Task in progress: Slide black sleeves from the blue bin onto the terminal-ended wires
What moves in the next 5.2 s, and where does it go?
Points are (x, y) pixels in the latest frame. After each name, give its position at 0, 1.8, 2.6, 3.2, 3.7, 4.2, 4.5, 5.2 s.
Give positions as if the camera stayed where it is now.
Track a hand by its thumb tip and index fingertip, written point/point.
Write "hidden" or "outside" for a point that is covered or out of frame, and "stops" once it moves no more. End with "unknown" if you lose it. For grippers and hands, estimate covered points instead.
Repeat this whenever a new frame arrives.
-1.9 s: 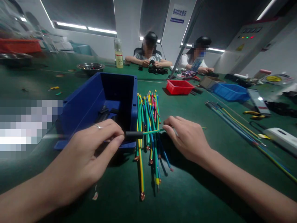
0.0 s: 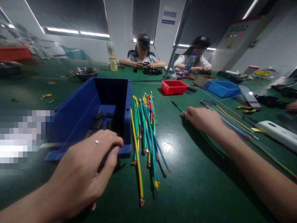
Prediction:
green-yellow wire: (191, 120) (216, 117) (223, 116) (225, 122) stops
black sleeve: (174, 103) (200, 103) (202, 103) (201, 102) (201, 102) (201, 102) (201, 102) hidden
green-yellow wire: hidden hidden hidden (153, 112) (163, 116) (180, 114) (187, 115) (192, 111)
left hand: (119, 149)/(124, 146) (124, 157)/(125, 152) (121, 153)/(126, 151) (125, 156)/(126, 146) (124, 155)/(127, 145) (123, 154)/(128, 146) (123, 156)/(127, 147) (123, 156)/(128, 149)
right hand: (185, 113)/(191, 117) (216, 116)/(220, 118) (216, 113)/(221, 112) (158, 127)/(150, 117) (167, 120)/(166, 122) (185, 117)/(181, 115) (181, 115)/(178, 114) (186, 110)/(182, 108)

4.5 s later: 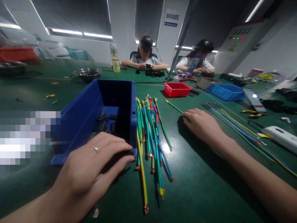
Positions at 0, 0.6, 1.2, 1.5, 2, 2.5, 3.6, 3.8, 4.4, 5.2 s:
green-yellow wire: (190, 119) (196, 115) (181, 145) (180, 148) (178, 150) (180, 150) (179, 152) (178, 150) (182, 148) (183, 149)
black sleeve: (128, 153) (129, 155) (123, 151) (126, 152) (135, 151) (138, 156) (143, 156) (142, 153) (145, 150) (144, 155)
left hand: (127, 161)/(131, 152) (127, 162)/(133, 154) (125, 157)/(125, 151) (128, 159)/(127, 153) (135, 172)/(127, 141) (133, 166)/(130, 152) (126, 155)/(129, 161) (126, 151)/(129, 157) (126, 153)/(132, 145) (125, 156)/(137, 150)
right hand: (184, 118)/(181, 117) (190, 113)/(186, 111) (174, 148)/(164, 145) (173, 154)/(158, 149) (171, 154)/(158, 149) (170, 154)/(158, 150) (161, 156)/(158, 152) (163, 152)/(159, 149) (163, 153)/(159, 149) (162, 155)/(155, 149)

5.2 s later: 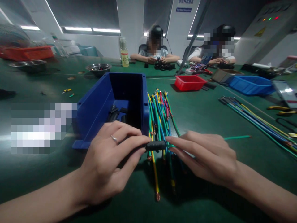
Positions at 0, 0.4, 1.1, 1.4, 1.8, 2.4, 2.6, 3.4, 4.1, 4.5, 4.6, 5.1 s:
green-yellow wire: (200, 142) (194, 141) (191, 146) hidden (205, 109) (196, 126) (196, 125) (205, 118) (236, 121) (257, 123) stops
black sleeve: (156, 146) (155, 147) (150, 147) (186, 104) (181, 87) (177, 101) (176, 101) (186, 97) (207, 98) (221, 99) stops
thick green-yellow wire: hidden hidden hidden hidden (177, 125) (177, 125) (177, 125) (177, 125) (177, 125) (177, 125) (177, 125) (181, 132)
left hand: (138, 145)/(150, 140) (137, 146)/(150, 140) (131, 144)/(142, 143) (135, 138)/(136, 121) (143, 145)/(131, 145) (143, 147)/(134, 148) (143, 148)/(134, 145) (141, 150)/(133, 144) (141, 150)/(134, 142) (144, 147)/(135, 133) (141, 137)/(135, 119) (130, 129)/(131, 132)
right hand: (175, 147)/(167, 141) (178, 146)/(162, 141) (180, 147)/(177, 149) (201, 119)/(195, 119) (193, 110)/(188, 100) (190, 119)/(181, 115) (192, 123)/(183, 116) (202, 118)/(204, 121) unknown

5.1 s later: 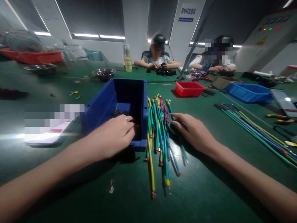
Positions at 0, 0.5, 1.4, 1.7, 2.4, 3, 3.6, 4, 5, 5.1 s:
thick green-yellow wire: (179, 135) (202, 155) (201, 146) (199, 142) (200, 135) (211, 141) (212, 141) (211, 141) (206, 144) (205, 143)
black sleeve: hidden hidden hidden (148, 132) (149, 132) (149, 135) (153, 140) (151, 138) (153, 144) (153, 142)
blue wire: hidden (174, 126) (168, 123) stops
left hand: (131, 131)/(132, 134) (136, 130)/(127, 140) (138, 131)/(138, 129) (143, 141)/(145, 136) (143, 140)/(147, 129) (144, 142)/(150, 132) (146, 146)/(152, 136) (145, 144)/(150, 135) (147, 149)/(152, 140) (150, 150)/(152, 138)
right hand: (175, 122)/(171, 117) (179, 126)/(185, 128) (183, 111)/(182, 113) (183, 110)/(184, 112) (189, 132)/(185, 129) (190, 139)/(182, 136) (187, 140)/(181, 135) (190, 139)/(183, 138) (184, 143)/(177, 141) (184, 143)/(177, 140)

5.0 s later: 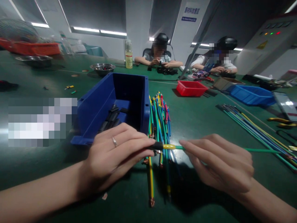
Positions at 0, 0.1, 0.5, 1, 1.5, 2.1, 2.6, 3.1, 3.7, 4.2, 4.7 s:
thick green-yellow wire: (216, 149) (215, 148) (214, 149) (217, 151) (217, 154) (214, 148) (212, 152) (210, 153) (209, 151) (197, 143) (202, 122)
black sleeve: (155, 146) (155, 143) (156, 144) (155, 145) (159, 151) (162, 145) (163, 150) (163, 150) (163, 148) (161, 143) (174, 93)
left hand: (147, 151)/(154, 141) (151, 153)/(153, 139) (150, 150)/(153, 140) (150, 150)/(155, 141) (151, 152)/(157, 144) (146, 146)/(152, 138) (147, 153)/(154, 145) (149, 155)/(154, 147) (147, 152)/(153, 143) (142, 145)/(147, 146) (141, 131)/(131, 129)
right hand: (188, 146)/(180, 143) (188, 146)/(181, 142) (187, 147)/(180, 142) (195, 149)/(182, 145) (189, 153)/(177, 148) (189, 146)/(182, 142) (184, 151)/(176, 147) (183, 152)/(174, 146) (190, 152)/(172, 144) (189, 142)/(187, 135) (198, 124)/(209, 133)

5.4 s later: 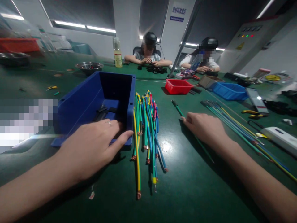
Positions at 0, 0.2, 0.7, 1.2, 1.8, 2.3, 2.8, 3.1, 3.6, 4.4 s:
thick green-yellow wire: (190, 126) (192, 126) (215, 126) hidden hidden (223, 123) stops
black sleeve: (174, 103) (175, 104) (194, 104) hidden hidden (198, 102) stops
blue wire: (158, 120) (158, 120) (158, 120) (158, 120) (158, 120) (158, 119) (169, 120) (176, 120) (180, 115) (163, 137)
black sleeve: hidden hidden hidden hidden hidden hidden (122, 134) (122, 134) (122, 134) (130, 141)
left hand: (129, 136)/(119, 138) (129, 138)/(124, 137) (135, 143)/(124, 143) (130, 140)/(126, 142) (127, 134)/(126, 139) (131, 139)/(131, 135) (134, 143)/(134, 137) (135, 143)/(133, 137) (134, 141)/(133, 139) (133, 144)/(135, 140)
right hand: (184, 118)/(189, 124) (187, 120)/(192, 123) (211, 119)/(216, 124) unknown

